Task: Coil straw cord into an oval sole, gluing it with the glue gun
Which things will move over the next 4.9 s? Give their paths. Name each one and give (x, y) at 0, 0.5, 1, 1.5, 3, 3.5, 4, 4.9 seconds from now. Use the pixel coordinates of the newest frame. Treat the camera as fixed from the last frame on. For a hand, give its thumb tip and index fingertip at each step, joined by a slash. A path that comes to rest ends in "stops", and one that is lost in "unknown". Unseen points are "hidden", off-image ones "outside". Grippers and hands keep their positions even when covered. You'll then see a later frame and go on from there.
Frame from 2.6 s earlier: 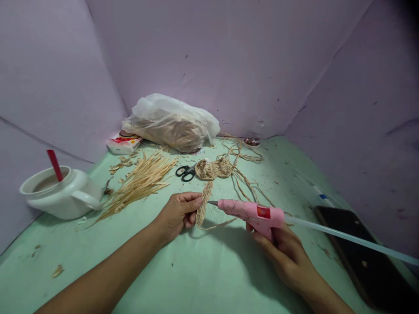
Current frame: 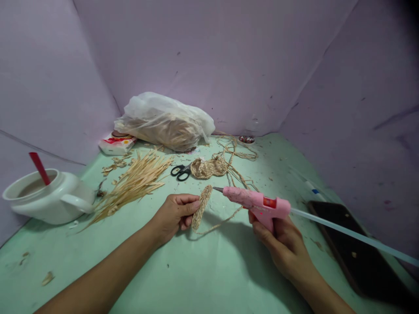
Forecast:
pink hot glue gun: (263, 206) (264, 204) (271, 202) (275, 205) (272, 207) (273, 204) (279, 182) (260, 171)
left hand: (204, 203)/(205, 206) (205, 204)/(205, 208) (209, 210)/(208, 210) (206, 211)/(209, 215) (206, 210)/(209, 211) (206, 210)/(209, 211) (206, 207)/(206, 206) (206, 215)/(209, 214)
right hand: (254, 220)/(251, 220) (256, 221)/(253, 223) (264, 220)/(261, 221) (270, 224)/(264, 223) (268, 224)/(265, 228) (269, 223)/(266, 228) (274, 195)/(279, 201) (237, 193)/(236, 196)

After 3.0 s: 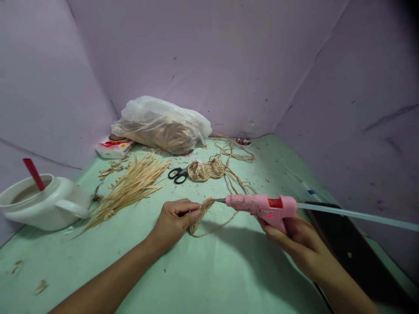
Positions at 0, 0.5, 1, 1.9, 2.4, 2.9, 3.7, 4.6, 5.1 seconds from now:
pink hot glue gun: (268, 208) (269, 206) (274, 184) (257, 173) stops
narrow oval sole of coiled straw cord: (200, 214) (201, 214) (199, 213) (200, 218) (200, 218) (201, 220) (203, 223) (204, 225) (206, 227)
left hand: (202, 213)/(206, 214) (202, 213)/(206, 214) (202, 210)/(203, 209) (203, 218)/(206, 217) (201, 218)/(203, 215) (201, 219)/(205, 220) (200, 221)/(207, 220) (193, 244)/(197, 231) (192, 236)/(194, 234)
right hand: (264, 227)/(261, 230) (265, 225)/(263, 230) (269, 197)/(275, 203) (233, 196)/(232, 198) (214, 232)/(214, 236) (218, 229)/(219, 231) (221, 220)/(220, 219) (223, 221)/(215, 215) (225, 228)/(222, 204)

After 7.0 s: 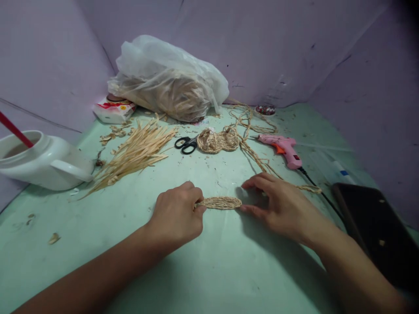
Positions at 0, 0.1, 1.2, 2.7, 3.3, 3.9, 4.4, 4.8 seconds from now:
narrow oval sole of coiled straw cord: (219, 203) (219, 204) (211, 203) (218, 203) (228, 200) stops
left hand: (200, 206)/(200, 209) (200, 206)/(201, 208) (200, 206)/(200, 207) (205, 207)/(207, 206) (220, 204)/(224, 203) (224, 205)/(229, 204) (227, 202)/(230, 204) (225, 206)/(230, 206)
right hand: (244, 204)/(244, 195) (248, 205)/(240, 190) (220, 208)/(214, 203) (236, 204)/(228, 187) (247, 203)/(240, 197) (258, 210)/(254, 214) (248, 206)/(251, 210) (247, 203)/(250, 207)

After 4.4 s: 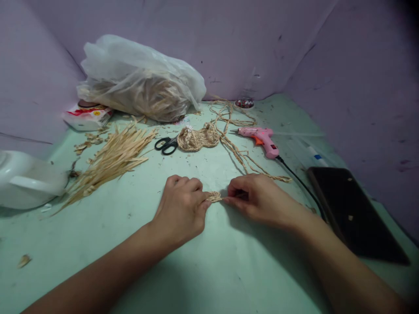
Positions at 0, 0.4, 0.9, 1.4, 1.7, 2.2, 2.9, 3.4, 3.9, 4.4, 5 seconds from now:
narrow oval sole of coiled straw cord: (209, 197) (209, 198) (208, 198) (209, 198) (210, 199) (211, 200) (208, 206) (203, 203) (198, 202) (199, 203) (195, 203)
left hand: (207, 199)/(212, 200) (206, 203)/(211, 202) (207, 202)/(210, 193) (209, 202)/(213, 199) (210, 200)/(214, 200) (209, 201)/(214, 201) (221, 218)/(212, 193) (218, 212)/(212, 182) (183, 207)/(186, 195) (183, 211)/(186, 200) (185, 209)/(188, 202)
right hand: (228, 200)/(231, 204) (228, 197)/(231, 201) (228, 198)/(228, 196) (232, 193)/(227, 197) (228, 190)/(223, 194) (224, 191)/(224, 195) (234, 196)/(220, 196) (224, 208)/(212, 200) (218, 204)/(212, 184) (246, 169)/(243, 165) (205, 210)/(193, 187)

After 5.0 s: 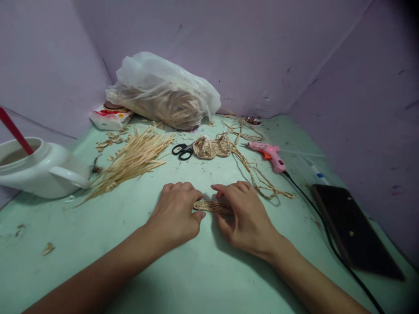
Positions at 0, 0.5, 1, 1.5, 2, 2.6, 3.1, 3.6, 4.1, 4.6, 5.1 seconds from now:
left hand: (202, 211)/(203, 205) (206, 211)/(206, 208) (206, 209)/(211, 208) (200, 211)/(205, 203) (197, 204)/(202, 211) (201, 209)/(201, 206) (206, 209)/(209, 208) (199, 203)/(204, 200) (187, 207)/(198, 215) (197, 200)/(205, 202) (210, 210)/(215, 206)
right hand: (221, 214)/(212, 191) (222, 212)/(213, 193) (220, 212)/(210, 191) (221, 210)/(209, 188) (218, 206)/(214, 212) (218, 212)/(211, 207) (218, 209)/(211, 209) (217, 216)/(213, 200) (238, 214)/(224, 218) (257, 197)/(242, 197) (225, 213)/(215, 194)

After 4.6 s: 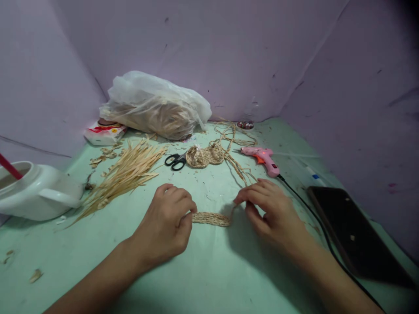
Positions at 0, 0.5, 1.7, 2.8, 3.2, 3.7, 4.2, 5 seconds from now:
narrow oval sole of coiled straw cord: (209, 218) (211, 218) (213, 218) (215, 219) (216, 219) (215, 219) (211, 219) (200, 219)
left hand: (187, 213)/(196, 215) (203, 222)/(208, 218) (205, 221)/(210, 218) (206, 222)/(209, 221) (205, 221)/(209, 220) (205, 222)/(208, 222) (195, 211)/(198, 202) (192, 220)/(197, 220)
right hand: (248, 207)/(234, 207) (218, 225)/(207, 205) (219, 225)/(208, 203) (241, 224)/(221, 197) (248, 214)/(233, 205) (231, 220)/(223, 207) (228, 226)/(217, 212) (209, 224)/(201, 205)

